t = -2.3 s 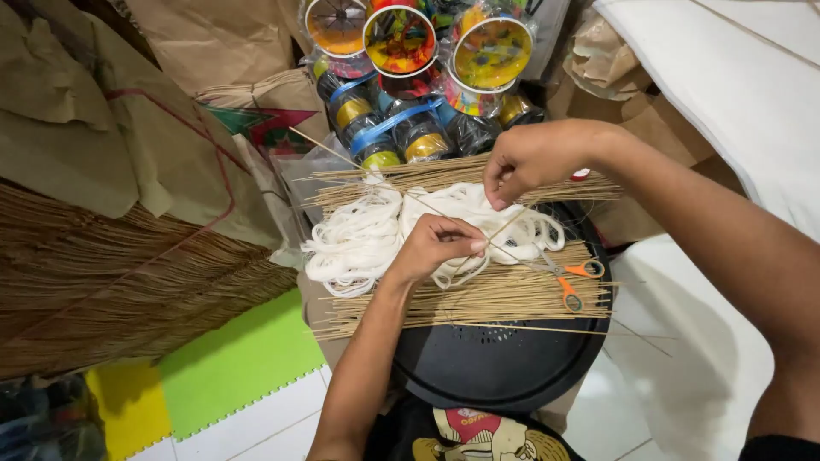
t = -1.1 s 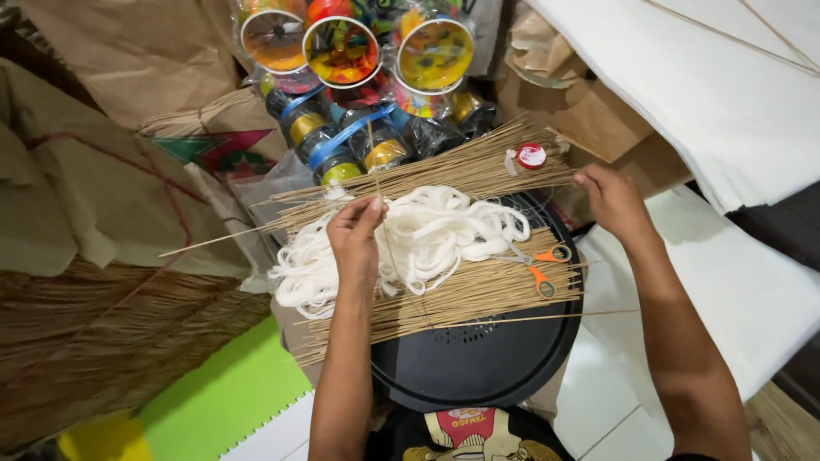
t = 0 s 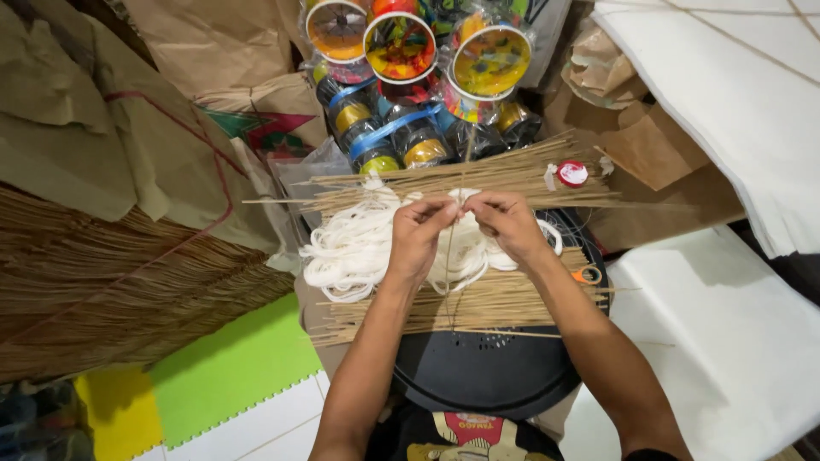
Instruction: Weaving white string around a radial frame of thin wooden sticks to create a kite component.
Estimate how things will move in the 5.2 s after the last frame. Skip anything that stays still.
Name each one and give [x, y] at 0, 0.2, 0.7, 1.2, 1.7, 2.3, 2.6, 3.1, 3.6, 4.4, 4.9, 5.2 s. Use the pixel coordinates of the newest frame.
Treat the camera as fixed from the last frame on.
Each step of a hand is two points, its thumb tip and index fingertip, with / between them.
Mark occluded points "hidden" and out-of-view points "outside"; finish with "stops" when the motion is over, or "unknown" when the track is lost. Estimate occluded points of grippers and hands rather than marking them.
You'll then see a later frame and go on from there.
cross-shaped frame of thin wooden sticks: [460, 209] [462, 208] [471, 231] [485, 211] [497, 221] [510, 198] [511, 181] [501, 194] [476, 189] [357, 161] [432, 153] [472, 115]
left hand: [456, 209]/[455, 202] [461, 215]/[459, 208] [465, 237]/[465, 230] [476, 221]/[479, 209] [488, 233]/[493, 224] [506, 207]/[506, 197] [507, 191]/[510, 179] [495, 202]/[498, 194] [470, 197]/[475, 192] [357, 156]/[353, 146] [432, 158]/[434, 150] [470, 124]/[469, 112]
right hand: [472, 204]/[464, 207] [468, 202]/[464, 201] [476, 205]/[468, 202] [497, 175]/[481, 175] [521, 170]/[511, 180] [529, 175]/[536, 168] [533, 154]/[534, 142] [514, 141]/[511, 140] [509, 117]/[498, 114] [647, 223]/[650, 233] [499, 245]/[500, 193] [454, 206]/[452, 174]

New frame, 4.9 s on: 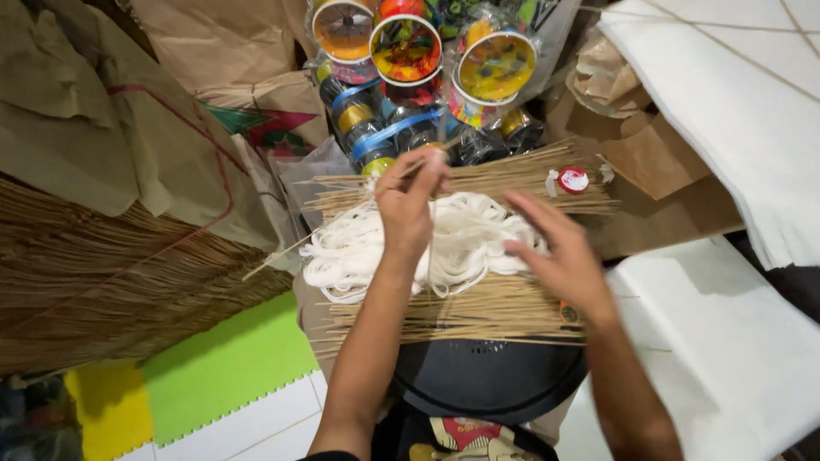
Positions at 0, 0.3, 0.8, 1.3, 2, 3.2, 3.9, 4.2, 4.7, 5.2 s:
cross-shaped frame of thin wooden sticks: [439, 154] [481, 117] [500, 113] [502, 113] [493, 111] [512, 96] [481, 185] [474, 208] [483, 234] [481, 229]
left hand: [439, 159]/[441, 151] [480, 125]/[478, 114] [499, 120]/[503, 117] [501, 120]/[507, 117] [490, 119]/[493, 118] [485, 257]/[498, 249] [462, 339]/[472, 335] [462, 340]/[456, 334] [468, 281]/[472, 271] [478, 244]/[471, 232]
right hand: [502, 247]/[505, 196] [458, 207]/[457, 175] [475, 233]/[467, 235] [513, 163]/[534, 172] [498, 122]/[498, 112] [517, 96]/[510, 91] [486, 193]/[481, 183] [478, 212]/[473, 204] [488, 236]/[485, 228] [487, 230]/[483, 223]

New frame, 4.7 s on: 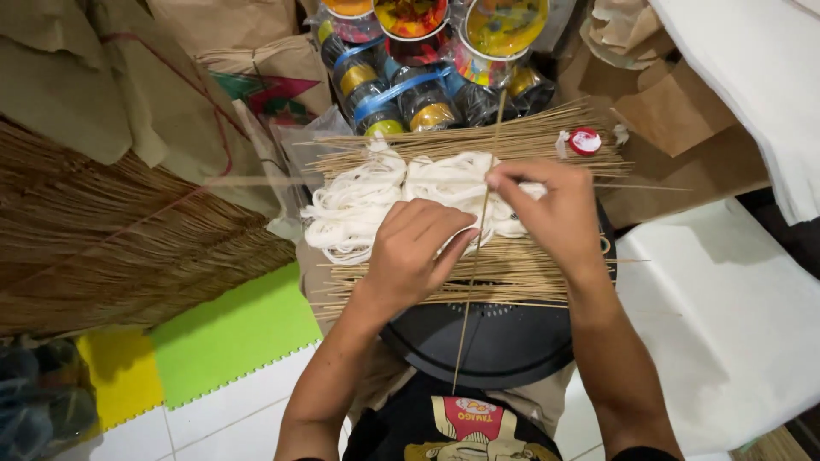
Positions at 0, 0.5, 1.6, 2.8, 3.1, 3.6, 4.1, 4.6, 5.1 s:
left hand: [473, 227]/[477, 217] [483, 191]/[475, 179] [488, 187]/[483, 177] [488, 189]/[484, 179] [488, 194]/[484, 183] [492, 199]/[487, 183] stops
right hand: [494, 184]/[491, 175] [493, 180]/[488, 172] [492, 173]/[487, 168] [502, 168]/[504, 153] [501, 182]/[498, 178] [504, 184]/[495, 182] [505, 184]/[495, 187] [506, 186]/[492, 191] [506, 189]/[493, 194]

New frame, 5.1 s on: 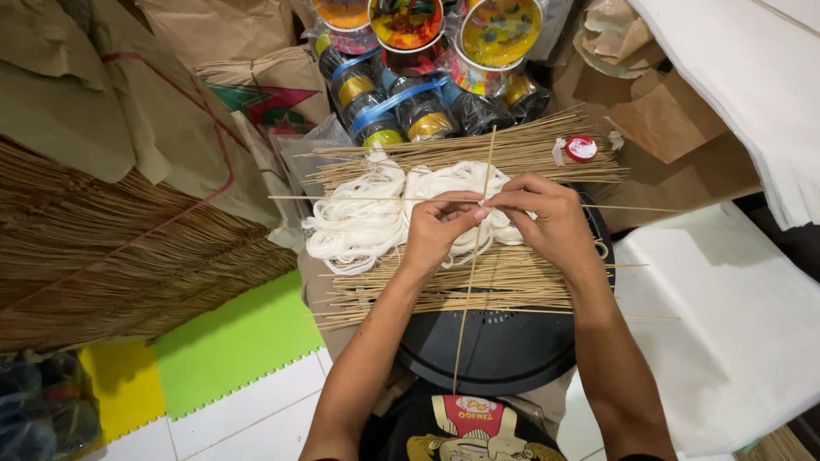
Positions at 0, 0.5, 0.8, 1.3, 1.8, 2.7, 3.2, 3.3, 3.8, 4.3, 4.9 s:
cross-shaped frame of thin wooden sticks: [483, 204] [485, 203] [487, 201] [488, 201] [491, 198] [494, 190] stops
left hand: [484, 216]/[479, 196] [487, 216]/[481, 197] [485, 215]/[481, 196] [487, 213]/[481, 195] [488, 213]/[483, 198] [494, 199]/[490, 190] [497, 200]/[492, 190] [498, 200]/[493, 189] [496, 195]/[493, 187] [497, 199]/[493, 189] [498, 203]/[492, 191]
right hand: [500, 203]/[487, 207] [497, 202]/[487, 201] [501, 200]/[492, 197] [501, 201]/[492, 197] [502, 198]/[496, 196] [503, 190]/[499, 188] stops

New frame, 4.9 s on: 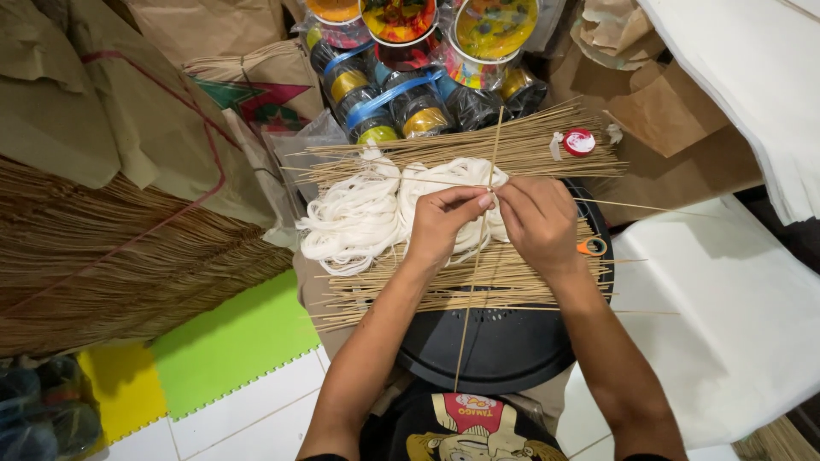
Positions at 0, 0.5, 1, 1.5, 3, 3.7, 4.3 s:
cross-shaped frame of thin wooden sticks: [491, 191] [489, 190] [494, 189] [535, 106] [529, 132] [493, 195] [494, 197]
left hand: [494, 202]/[489, 190] [492, 199]/[487, 189] [499, 198]/[493, 188] [526, 127]/[533, 111] [521, 150]/[526, 138] [495, 206]/[489, 196] [495, 208]/[491, 198]
right hand: [499, 187]/[498, 189] [495, 189]/[495, 184] [503, 188]/[500, 186] [547, 111]/[547, 102] [540, 139]/[539, 131] [503, 195]/[498, 194] [498, 197]/[497, 197]

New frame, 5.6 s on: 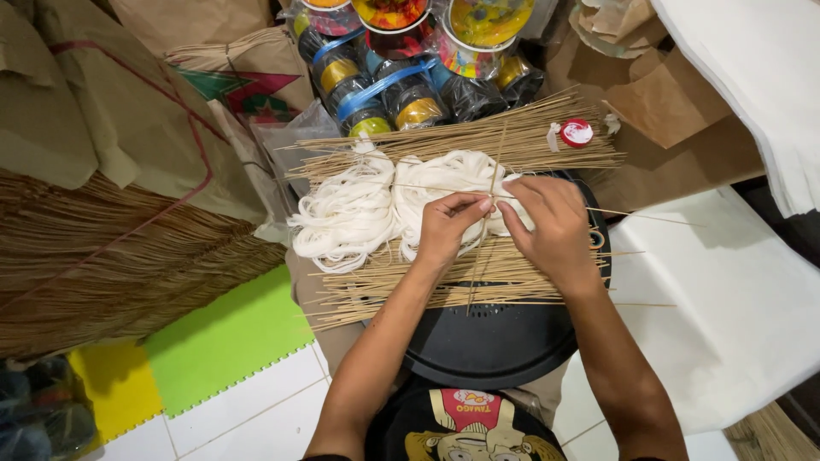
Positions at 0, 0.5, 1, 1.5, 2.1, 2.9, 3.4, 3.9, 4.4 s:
cross-shaped frame of thin wooden sticks: [491, 197] [488, 194] [493, 205] [489, 217] [469, 229] [473, 194] [434, 177] [445, 173] [480, 184]
left hand: [494, 206]/[490, 197] [488, 203]/[484, 195] [491, 211]/[489, 202] [485, 226]/[484, 217] [462, 233]/[467, 225] [466, 205]/[469, 197] [431, 187]/[431, 176] [443, 186]/[442, 172] [477, 193]/[475, 184]
right hand: [501, 198]/[503, 185] [493, 220]/[494, 214] [501, 212]/[502, 207] [508, 187]/[506, 188] [517, 207]/[508, 207] [508, 189]/[528, 190] [564, 237]/[561, 242] [545, 230]/[548, 176] [493, 198]/[488, 194]

